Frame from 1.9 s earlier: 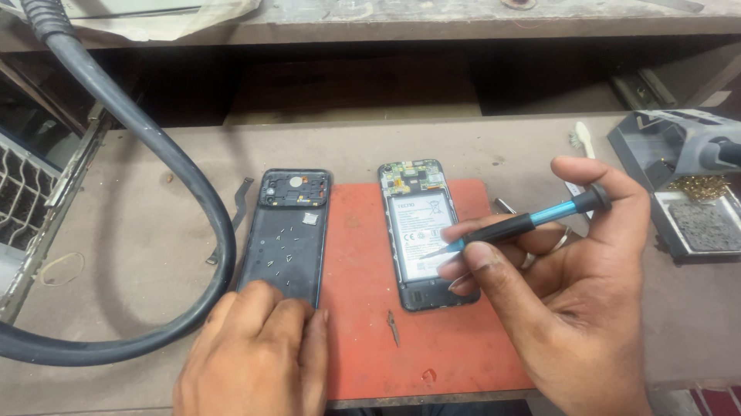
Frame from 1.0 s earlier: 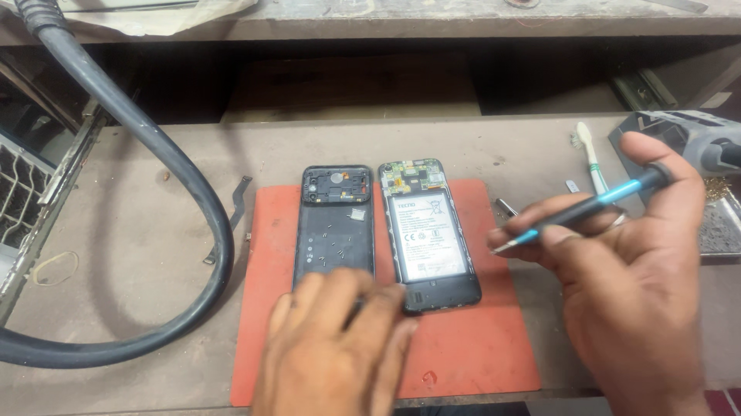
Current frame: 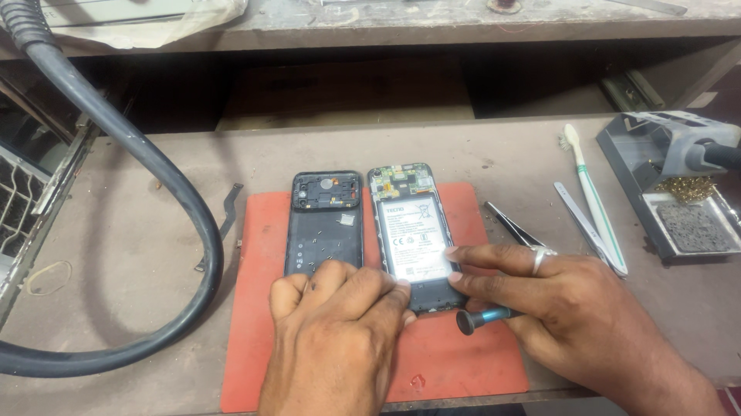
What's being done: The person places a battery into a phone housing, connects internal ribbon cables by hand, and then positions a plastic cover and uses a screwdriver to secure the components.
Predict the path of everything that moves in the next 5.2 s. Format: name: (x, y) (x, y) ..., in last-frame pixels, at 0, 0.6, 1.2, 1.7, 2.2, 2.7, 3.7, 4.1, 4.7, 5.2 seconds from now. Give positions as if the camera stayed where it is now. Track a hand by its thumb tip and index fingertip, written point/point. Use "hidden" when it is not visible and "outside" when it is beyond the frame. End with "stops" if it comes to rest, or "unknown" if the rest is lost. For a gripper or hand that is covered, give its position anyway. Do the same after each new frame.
blue and black screwdriver: (505, 313) (514, 307) (573, 241) (590, 242) (513, 270) (461, 265) (482, 261) (491, 263) stops
small black plastic cover: (435, 295) (430, 280) (508, 225) (511, 230) (505, 227) stops
small square speaker module: (346, 220) (346, 220) (352, 219) (368, 238) (386, 258) (404, 279) (431, 275) (427, 274) (428, 279) (430, 281)
left hand: (407, 318)/(405, 289) (386, 304)/(392, 270) (333, 231)/(348, 214) (333, 221)/(348, 219) (332, 256)/(359, 233) (379, 273)/(392, 265) (417, 282)/(428, 259) (412, 283)/(422, 261) (414, 284)/(417, 269) (411, 292)/(419, 276)
right hand: (500, 309)/(459, 284) (495, 296)/(464, 254) (553, 247)/(561, 230) (556, 226)/(565, 217) (474, 272)/(471, 250) (423, 287)/(413, 274) (457, 277)/(440, 268) (457, 287)/(440, 269) (455, 295)/(443, 273) (452, 290)/(446, 270)

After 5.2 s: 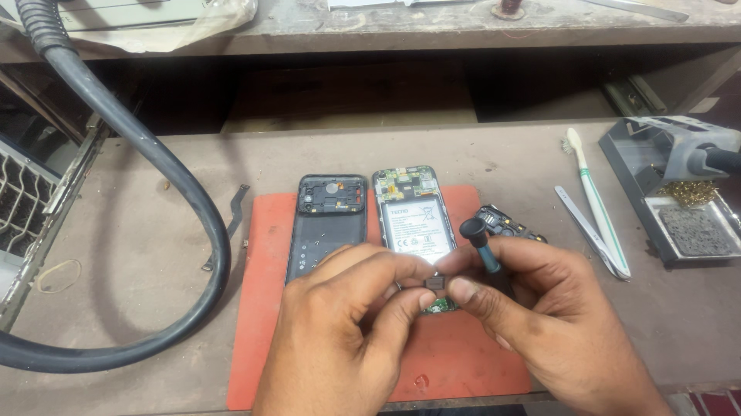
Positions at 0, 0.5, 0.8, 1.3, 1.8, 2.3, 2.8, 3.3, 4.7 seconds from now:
blue and black screwdriver: (494, 268) (491, 270) (487, 265) (493, 278) (490, 276) (480, 289) (482, 288) (481, 293) (556, 251)
small square speaker module: (435, 282) (435, 285) (418, 288) (421, 291) (428, 293) (417, 302) stops
left hand: (418, 291)/(425, 276) (421, 298)/(434, 277) (429, 300)/(437, 276) (419, 307)/(419, 268) (417, 312)/(427, 285) (406, 317)/(411, 297) (404, 313)/(407, 297) (406, 312)/(412, 301) (309, 263)/(318, 238)
right hand: (457, 291)/(452, 270) (456, 291)/(450, 274) (458, 287)/(446, 274) (458, 296)/(443, 283) (450, 295)/(440, 283) (459, 296)/(453, 271) (459, 297)/(459, 273) (456, 300)/(455, 276) (526, 256)/(514, 236)

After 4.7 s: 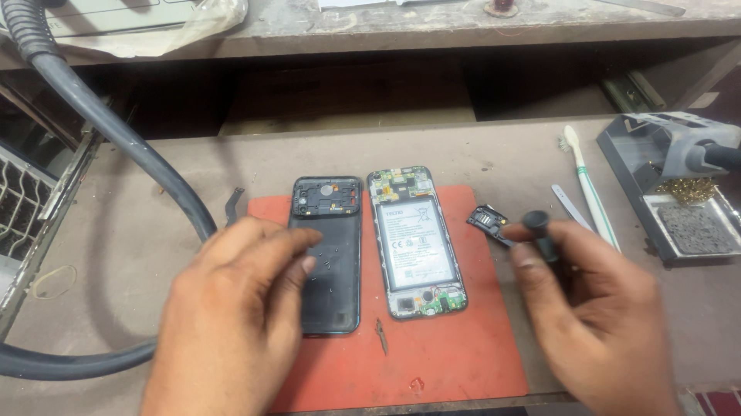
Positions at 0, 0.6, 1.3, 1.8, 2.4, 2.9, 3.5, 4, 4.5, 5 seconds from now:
blue and black screwdriver: (549, 252) (575, 254) (550, 309) (521, 311) (508, 328) (508, 333) (506, 328) (509, 325) (508, 328) (504, 319)
small black plastic cover: (496, 226) (501, 235) (463, 268) (431, 290) (427, 298) stops
left hand: (301, 265)/(310, 240) (340, 275)/(343, 239) (435, 273)/(436, 268) (418, 308)/(417, 282) (404, 323)/(409, 290) (397, 323)/(408, 299) stops
right hand: (519, 257)/(508, 237) (529, 259)/(556, 240) (499, 281)/(504, 260) (482, 320)/(471, 289) (502, 337)/(463, 297) (504, 336)/(461, 305) (497, 337)/(458, 300) (506, 339)/(455, 302) (503, 336)/(457, 303) (495, 327)/(459, 297)

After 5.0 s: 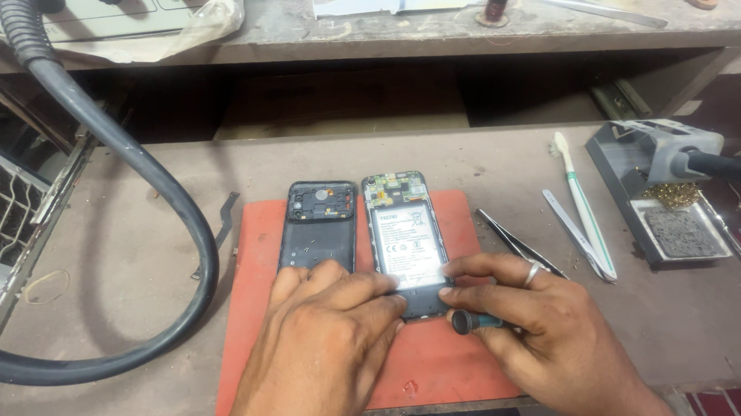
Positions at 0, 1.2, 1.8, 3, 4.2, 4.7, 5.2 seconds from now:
blue and black screwdriver: (496, 320) (491, 329) (495, 330) (500, 298) (528, 299) (533, 298) (505, 293)
small black plastic cover: (420, 302) (419, 300) (422, 300) (420, 285) (438, 299) (438, 299) (422, 286)
left hand: (395, 327)/(401, 306) (383, 339)/(398, 304) (389, 324)/(404, 301) (395, 304)/(396, 283) (395, 320)/(412, 279) (408, 309)/(412, 273) (401, 299)/(406, 272)
right hand: (486, 328)/(451, 299) (491, 341)/(440, 304) (493, 339)/(444, 294) (493, 307)/(450, 269) (478, 291)/(472, 279) (486, 290)/(472, 275) (472, 299)/(464, 272)

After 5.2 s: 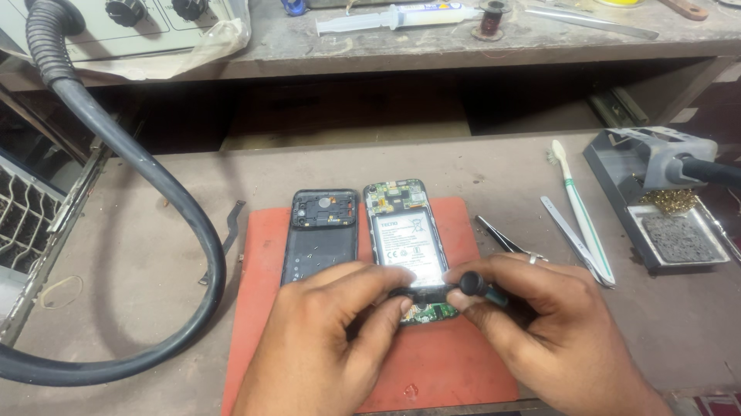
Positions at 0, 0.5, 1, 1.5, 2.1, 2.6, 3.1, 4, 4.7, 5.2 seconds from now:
blue and black screwdriver: (504, 300) (491, 300) (485, 306) (490, 316) (482, 319) (480, 321) (485, 331) (485, 335) (466, 322) (468, 323)
left hand: (400, 306)/(405, 280) (398, 301)/(402, 283) (393, 319)/(400, 298) (396, 330)/(406, 308) (395, 329)/(404, 301) (394, 331)/(405, 306) (394, 346)/(399, 311) (420, 341)/(428, 305) (398, 345)/(424, 305) (376, 351)/(404, 309)
right hand: (471, 306)/(463, 280) (480, 308)/(465, 278) (475, 314)/(460, 288) (466, 330)/(454, 299) (455, 333)/(450, 304) (455, 332)/(449, 304) (477, 345)/(444, 314) (485, 340)/(458, 309) (476, 334)/(450, 303) (478, 332)/(449, 302)

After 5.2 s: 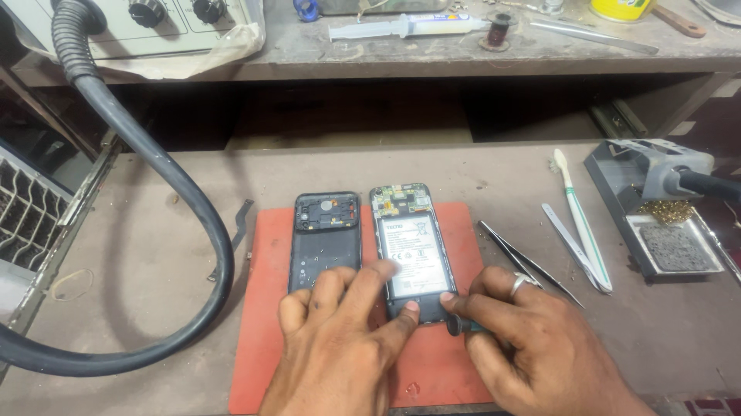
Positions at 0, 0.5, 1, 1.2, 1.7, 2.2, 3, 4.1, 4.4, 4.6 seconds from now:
blue and black screwdriver: (472, 326) (539, 301) (535, 277) (528, 274) (517, 278) (514, 280) (505, 280) (491, 278) (503, 278) (506, 277)
left hand: (382, 351)/(410, 310) (368, 326)/(399, 277) (316, 312)/(337, 292) (319, 305)/(333, 299) (329, 298)/(334, 295) (332, 300)/(324, 299) (358, 297)/(353, 285) (405, 305)/(370, 296) (417, 308)/(379, 284) (427, 311)/(389, 274)
right hand: (482, 335)/(454, 305) (505, 287)/(490, 274) (530, 272)/(508, 268) (505, 285)/(495, 271) (500, 289)/(493, 262) (503, 288)/(496, 254) (490, 290)/(519, 233) (484, 279)/(526, 229) (487, 280)/(540, 232) (499, 278)/(544, 229)

